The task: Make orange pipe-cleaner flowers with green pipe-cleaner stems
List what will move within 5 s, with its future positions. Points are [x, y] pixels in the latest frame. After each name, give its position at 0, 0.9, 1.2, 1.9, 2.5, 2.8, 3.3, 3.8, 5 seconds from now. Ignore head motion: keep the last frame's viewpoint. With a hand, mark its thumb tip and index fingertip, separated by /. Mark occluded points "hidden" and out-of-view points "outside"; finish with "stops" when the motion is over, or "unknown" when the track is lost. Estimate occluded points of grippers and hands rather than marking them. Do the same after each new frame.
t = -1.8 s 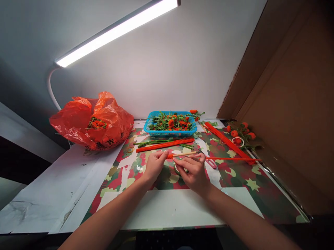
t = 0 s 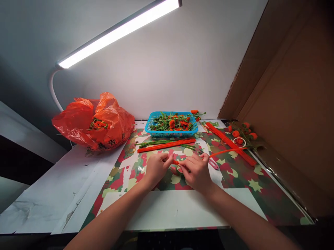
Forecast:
orange pipe cleaner: [213, 155] [215, 174] [216, 174] [216, 169] [218, 169] [216, 168] [215, 167] [213, 160] [215, 168]
thin wooden stick: [180, 163] [180, 156] [180, 156] [186, 168] [186, 179] [182, 171] [181, 168] [179, 165] [182, 156]
left hand: [172, 155]/[164, 165] [167, 150]/[160, 161] [168, 150]/[160, 161] [172, 157]/[162, 165] [173, 162]/[163, 168] [172, 160]/[162, 165] [173, 158]/[163, 165] [171, 155]/[162, 164] [168, 150]/[161, 161]
right hand: [182, 163]/[181, 167] [180, 166]/[172, 161] [181, 165]/[173, 161] [180, 163]/[177, 165] [181, 170]/[180, 174] [183, 165]/[181, 169] [183, 163]/[182, 167] [182, 162]/[181, 166] [181, 161]/[176, 162]

